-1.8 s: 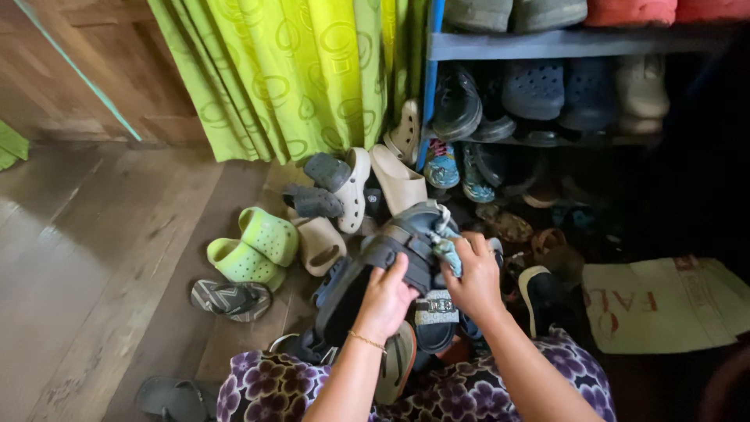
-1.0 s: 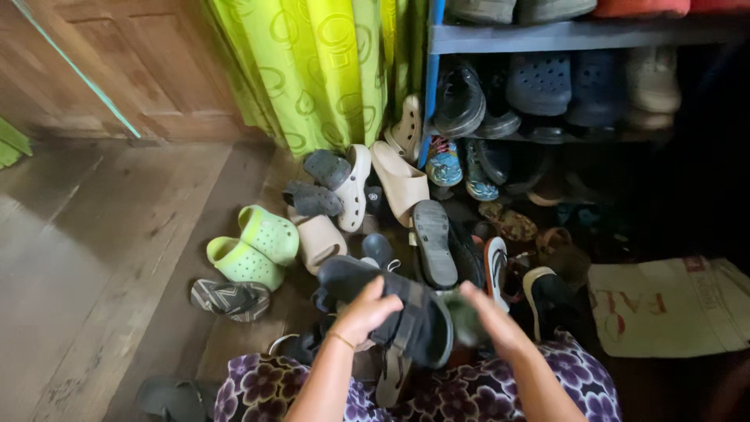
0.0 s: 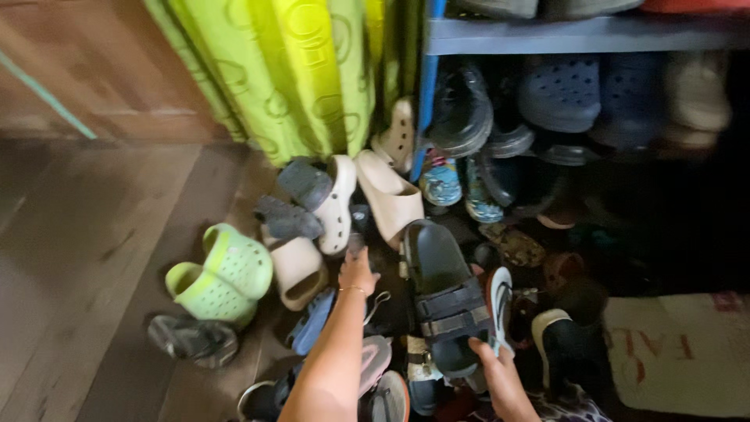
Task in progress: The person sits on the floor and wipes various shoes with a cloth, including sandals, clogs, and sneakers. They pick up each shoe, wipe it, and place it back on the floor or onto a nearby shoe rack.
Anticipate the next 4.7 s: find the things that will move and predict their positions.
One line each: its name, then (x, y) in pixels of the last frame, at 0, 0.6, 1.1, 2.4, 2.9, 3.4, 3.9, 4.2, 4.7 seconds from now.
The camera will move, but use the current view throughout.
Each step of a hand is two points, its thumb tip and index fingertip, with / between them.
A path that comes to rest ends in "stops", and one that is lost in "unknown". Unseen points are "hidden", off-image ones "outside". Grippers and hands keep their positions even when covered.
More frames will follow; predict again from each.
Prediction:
black slide with gray strap: (445, 295) (473, 291) (493, 305) stops
black slide with orange strap: (377, 287) (371, 290) (379, 298) (417, 395) (384, 351) (393, 335) (387, 371) (426, 366) (373, 335)
light blue-green cloth: (492, 358) (492, 371) (503, 382) (465, 355) (473, 416) (435, 421) (436, 397) (446, 368) outside
left hand: (378, 277)/(365, 248) (369, 243)/(358, 228) (311, 274)/(295, 268) (403, 327)/(437, 327) (358, 326)/(389, 306) (377, 312)/(397, 301) (439, 407)/(423, 403) outside (389, 383)/(385, 348)
right hand: (476, 339)/(470, 340) (497, 336)/(486, 330) (514, 344)/(503, 340) (447, 359)/(465, 325) (469, 396)/(471, 377) (451, 400)/(452, 375) (447, 401)/(451, 370) (455, 367)/(456, 338) (437, 413)/(451, 384)

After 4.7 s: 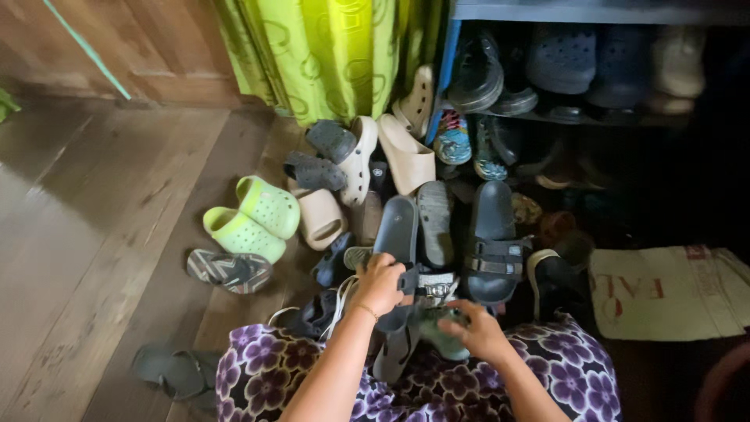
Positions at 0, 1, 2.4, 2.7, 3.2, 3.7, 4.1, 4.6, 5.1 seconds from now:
black slide with gray strap: (493, 244) (517, 218) (565, 58) (563, 51) (569, 40) (555, 50) (562, 48) stops
black slide with orange strap: (395, 258) (404, 210) (486, 61) (483, 56) (489, 43) (485, 45) (490, 49) stops
pink sneaker: (368, 292) (368, 292) (368, 292) (368, 292) (368, 292) (368, 292) (368, 292) (368, 292) (359, 258)
left hand: (407, 297)/(403, 271) (371, 258)/(370, 246) (477, 88)/(455, 73) (471, 80)/(450, 65) (501, 88)/(526, 42) (500, 85)/(518, 32) (482, 115)/(500, 68) (401, 275)/(400, 239) (353, 251)/(354, 245)
right hand: (445, 322)/(457, 304) (540, 272)/(534, 265) (559, 90)/(580, 59) (560, 90)/(583, 54) (547, 108)/(547, 43) (554, 85)/(554, 34) (529, 104)/(542, 46) (435, 268)/(436, 237) (453, 305)/(437, 271)

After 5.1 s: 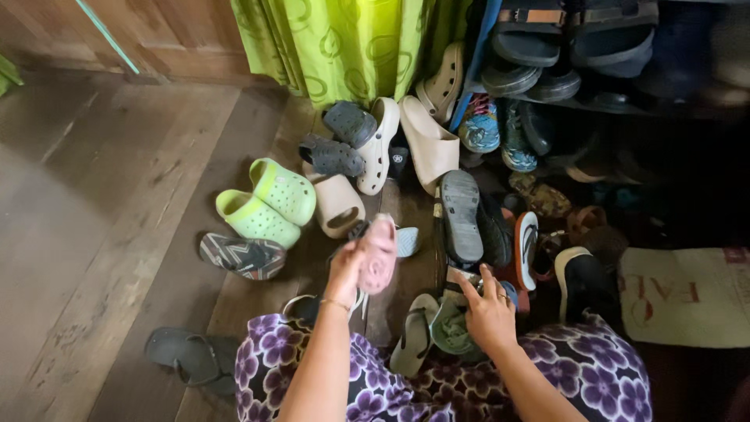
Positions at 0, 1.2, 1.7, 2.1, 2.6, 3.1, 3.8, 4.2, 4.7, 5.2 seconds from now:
pink sneaker: (376, 254) (396, 260) (404, 261) (391, 256) (391, 256) (391, 256) hidden hidden hidden hidden
white shoelace: (359, 302) (445, 233) (515, 146) (478, 222) (461, 266) (428, 273) (380, 229) (350, 263) (386, 195) (506, 207)
black slip-on sneaker with cream sole: (582, 282) (582, 282) (582, 282) (582, 282) (582, 282) (551, 279) (471, 233) (438, 213) (469, 222) (469, 222)
gray-soled sandal: (462, 216) (462, 216) (462, 216) (462, 216) (462, 216) (462, 216) (344, 199) (313, 203) (301, 199) (301, 199)
orange-edged flip-flop: (526, 250) (526, 250) (526, 250) (526, 250) (526, 250) (513, 235) (424, 215) (412, 214) (399, 213) (386, 212)
gray-mauve clog with charm: (606, 243) (606, 243) (606, 243) (606, 243) (606, 243) (606, 243) (489, 176) (410, 160) stops
left hand: (370, 247)/(371, 240) (364, 248)/(361, 231) (403, 298)/(407, 278) (437, 208)/(449, 183) (494, 245)/(483, 240) (492, 249)/(513, 230) (399, 218)/(405, 200) (360, 218)/(358, 205) (411, 154)/(418, 153) (564, 205)/(569, 176)
right hand: (475, 309)/(460, 272) (491, 213)/(479, 226) (618, 93)/(591, 107) (513, 195)/(493, 180) (560, 284)/(580, 248) (530, 264)/(542, 229) (457, 231)/(453, 187) (413, 231)/(395, 187) (431, 233)/(403, 177) (565, 167)/(552, 178)

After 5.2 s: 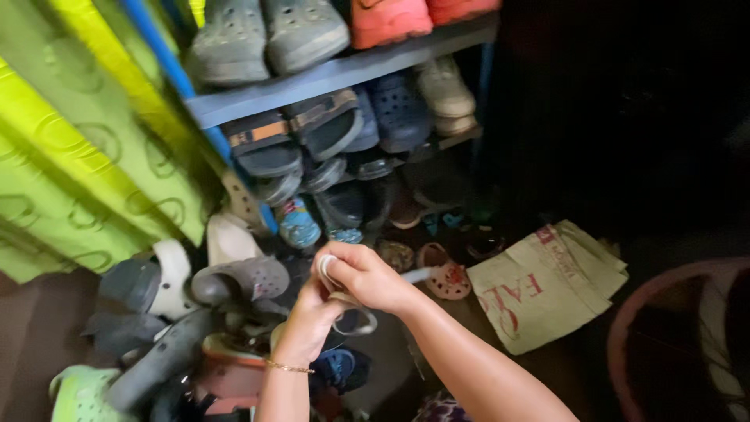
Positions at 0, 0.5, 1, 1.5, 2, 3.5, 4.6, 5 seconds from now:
white shoelace: (340, 293) (388, 295) (391, 285) (341, 302) (373, 276) (441, 241) (456, 179) hidden
small pink clog: (444, 272) (444, 272) (435, 289) (397, 300) hidden hidden hidden hidden
small camouflage clog: (395, 256) (395, 256) (383, 247) (309, 284) (322, 277) stops
left hand: (351, 293)/(347, 263) (394, 273)/(390, 286) (400, 262)/(406, 237) (329, 289)/(330, 289) (374, 268)/(372, 262) (459, 267)/(427, 233) (437, 185)/(439, 173) (429, 198)/(426, 177)
right hand: (327, 265)/(324, 277) (450, 257)/(466, 232) (434, 280)/(446, 272) (364, 338)/(346, 333) (450, 239)/(446, 236) (439, 230)/(431, 233) (451, 203)/(450, 195) (440, 198)/(441, 181)

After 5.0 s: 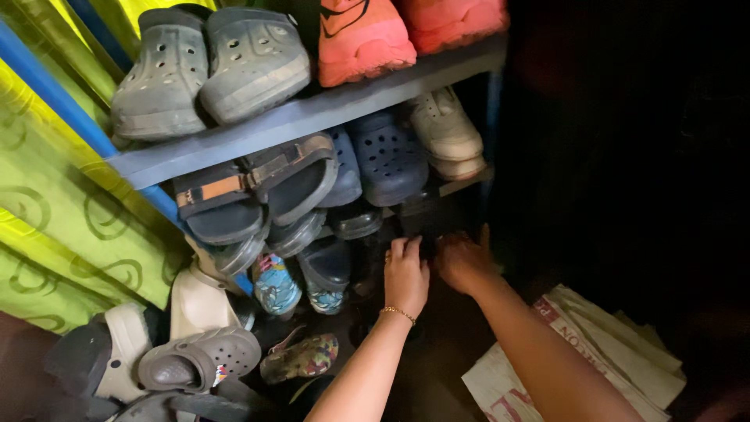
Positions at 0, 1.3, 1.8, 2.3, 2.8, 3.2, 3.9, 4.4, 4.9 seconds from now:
white shoelace: hidden (439, 149) (445, 102) hidden hidden hidden hidden hidden hidden
black slip-on sneaker with cream sole: hidden hidden hidden hidden hidden (307, 390) (291, 393) outside outside
left hand: (423, 261)/(419, 236) (425, 179)/(416, 154) (421, 187)/(419, 173) (375, 233)/(372, 222) (251, 357)/(247, 342) outside outside outside outside
right hand: (438, 258)/(439, 235) (455, 153)/(449, 139) (439, 130)/(438, 113) (416, 167)/(420, 145) (308, 344)/(301, 326) outside/(292, 388) (278, 410)/(274, 396) outside outside

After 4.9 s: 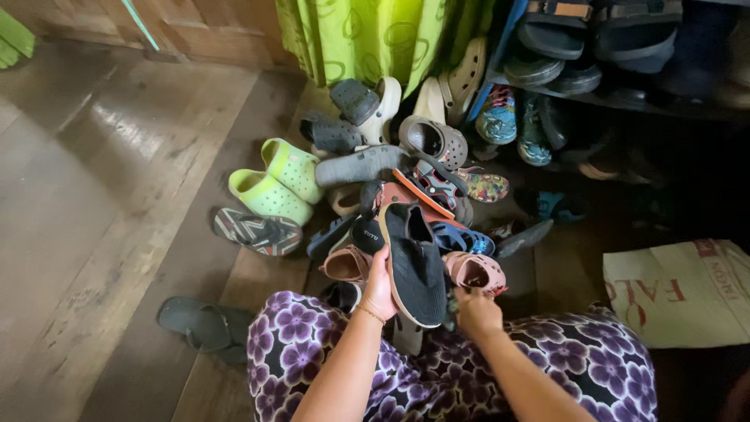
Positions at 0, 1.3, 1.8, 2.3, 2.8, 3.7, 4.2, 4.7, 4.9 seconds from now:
light blue-green cloth: (452, 309) (434, 246) (457, 276) (488, 258) (504, 306) (568, 230) (540, 226) (498, 168) (501, 159)
black slip-on sneaker with cream sole: (412, 264) (416, 250) (446, 245) (443, 230) (492, 225) (581, 167) (537, 155) (498, 127) (494, 122)
left hand: (386, 242)/(420, 245) (397, 246)/(426, 248) (418, 250)/(444, 252) (435, 220)/(456, 221) (478, 210)/(497, 213) (580, 198)/(566, 167) (534, 197)/(517, 165) (490, 149)/(475, 130) (488, 148)/(479, 135)
right hand: (458, 311)/(460, 291) (420, 287)/(424, 256) (443, 289)/(443, 262) (472, 275)/(479, 257) (512, 265)/(491, 269) (591, 207)/(571, 203) (543, 199)/(534, 199) (503, 143)/(496, 145) (498, 131)/(496, 138)

